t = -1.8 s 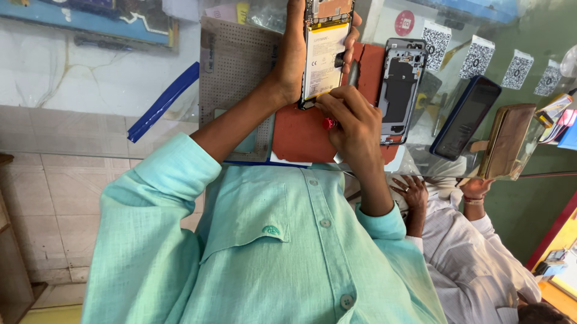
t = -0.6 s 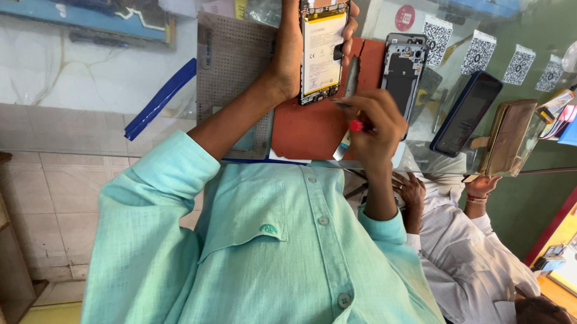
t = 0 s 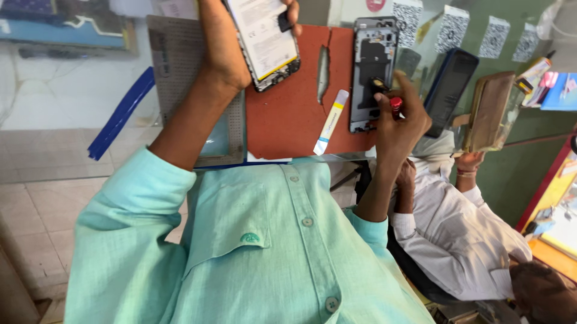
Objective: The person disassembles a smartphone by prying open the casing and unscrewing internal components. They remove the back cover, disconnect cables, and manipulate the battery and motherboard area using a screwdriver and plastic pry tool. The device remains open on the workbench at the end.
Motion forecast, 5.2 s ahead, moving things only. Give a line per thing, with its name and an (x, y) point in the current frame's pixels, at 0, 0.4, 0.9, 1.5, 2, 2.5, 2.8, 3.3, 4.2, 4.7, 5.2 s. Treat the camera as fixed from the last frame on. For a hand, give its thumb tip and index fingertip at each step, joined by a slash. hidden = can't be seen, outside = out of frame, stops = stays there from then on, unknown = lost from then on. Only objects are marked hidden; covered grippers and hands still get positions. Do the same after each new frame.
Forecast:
opened smartphone with exposed battery: (260, 27) (257, 25) (251, 23) (266, 26) (278, 23) (275, 25) stops
red screwdriver: (396, 105) (289, 116) (274, 123) (384, 107) (381, 114) (378, 108) (368, 100) (369, 92) (384, 95) (389, 107) (381, 108)
grey phone back cover: (372, 74) (372, 74) (372, 74) (372, 74) (372, 74) (377, 66) stops
left hand: outside/(278, 4) outside outside outside/(293, 1) outside/(306, 2) outside/(304, 4) outside/(304, 4) outside/(300, 6) stops
right hand: (379, 95)/(392, 82) (282, 112)/(276, 101) (286, 118)/(281, 101) (375, 102)/(382, 97) (364, 101)/(371, 100) (363, 98)/(370, 105) (355, 93)/(361, 87) (363, 90)/(362, 81) (377, 91)/(381, 86) (355, 102)/(405, 77) (354, 97)/(398, 85)

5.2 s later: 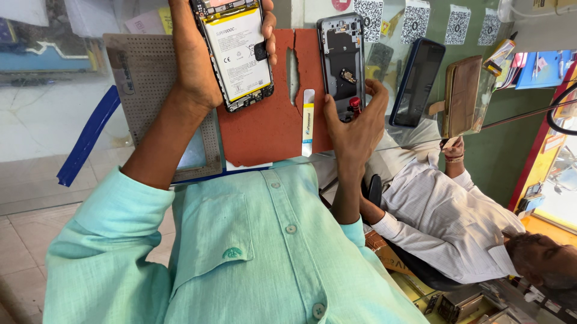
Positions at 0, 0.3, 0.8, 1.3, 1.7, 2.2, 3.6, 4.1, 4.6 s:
opened smartphone with exposed battery: (235, 42) (235, 41) (234, 42) (234, 39) (222, 35) (232, 46) (252, 58) (262, 61) (263, 60)
red screwdriver: (355, 105) (351, 105) (380, 98) (294, 76) (299, 108) stops
left hand: outside/(258, 22) outside/(258, 22) outside/(262, 17) outside/(264, 14) outside outside/(255, 2) outside/(287, 40) (196, 0)/(293, 31) (205, 1)/(293, 29)
right hand: (328, 97)/(370, 81) (324, 96)/(370, 79) (366, 97)/(387, 73) (292, 90)/(293, 80) (265, 102)/(266, 94) (251, 109)/(250, 102) (297, 89)/(304, 88) (279, 82)/(294, 72) (286, 78)/(295, 76)

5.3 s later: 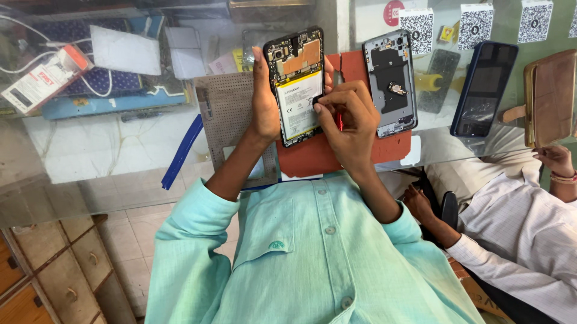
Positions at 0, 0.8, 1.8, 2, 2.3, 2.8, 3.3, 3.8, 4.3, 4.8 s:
opened smartphone with exposed battery: (298, 88) (302, 96) (313, 107) (304, 98) (301, 92) stops
left hand: (246, 54)/(321, 64) (255, 60)/(327, 71) (279, 69)/(341, 79) (261, 58)/(332, 72) (253, 57)/(325, 65) (253, 57)/(322, 62) stops
right hand: (316, 106)/(321, 101) (327, 103)/(333, 99) (348, 88)/(344, 79) (332, 103)/(340, 93) (317, 112)/(326, 98) (319, 110)/(326, 112) (316, 112)/(323, 110) (318, 112)/(329, 107) (324, 107)/(332, 102) (318, 111)/(325, 107)

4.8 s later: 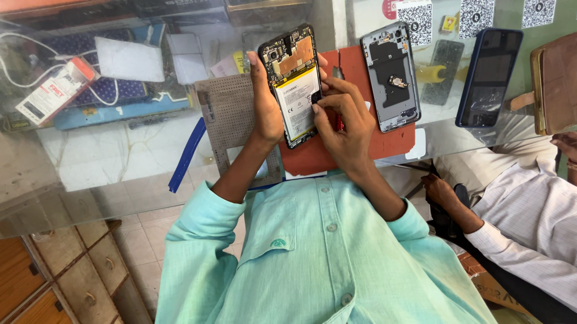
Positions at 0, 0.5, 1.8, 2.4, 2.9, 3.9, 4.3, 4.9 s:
opened smartphone with exposed battery: (296, 86) (295, 86) (321, 79) (324, 81) (315, 85) (316, 86) (322, 89) (316, 112)
left hand: (243, 58)/(314, 57) (244, 62)/(314, 57) (284, 61)/(303, 54) (302, 76)/(308, 51) (298, 77)/(300, 62) (299, 76)/(305, 57) (292, 98)/(301, 85) (283, 117)/(298, 101)
right hand: (315, 107)/(322, 102) (317, 107)/(318, 99) (325, 102)/(327, 86) (327, 101)/(334, 84) (321, 105)/(329, 87) (322, 104)/(331, 86) (327, 111)/(331, 89) (322, 121)/(321, 100)

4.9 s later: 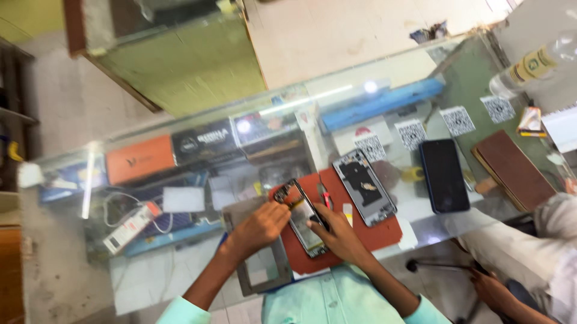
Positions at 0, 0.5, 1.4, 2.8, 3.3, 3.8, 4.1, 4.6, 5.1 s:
opened smartphone with exposed battery: (302, 218) (305, 224) (305, 215) (307, 207) stops
left hand: (279, 225)/(287, 212) (284, 225)/(291, 213) (282, 220)/(292, 212) (290, 215)/(295, 207) (291, 213)/(299, 210) (294, 216)/(302, 212) (296, 217)/(303, 213) (294, 222)/(305, 220) (305, 230)/(313, 225)
right hand: (307, 224)/(306, 209) (310, 226)/(308, 214) (312, 220)/(310, 206) (318, 215)/(314, 198) stops

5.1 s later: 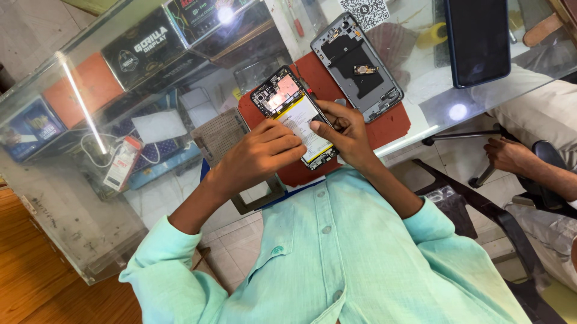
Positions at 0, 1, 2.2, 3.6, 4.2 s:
opened smartphone with exposed battery: (296, 118) (294, 114) (289, 81) (224, 116) (222, 117)
left hand: (295, 154)/(303, 147) (292, 150)/(301, 144) (300, 136)/(285, 108) (236, 113)/(238, 81) (187, 139)/(242, 86)
right hand: (314, 124)/(307, 104) (313, 124)/(308, 102) (300, 110)/(308, 90) (284, 120)/(278, 108) (278, 131)/(284, 125)

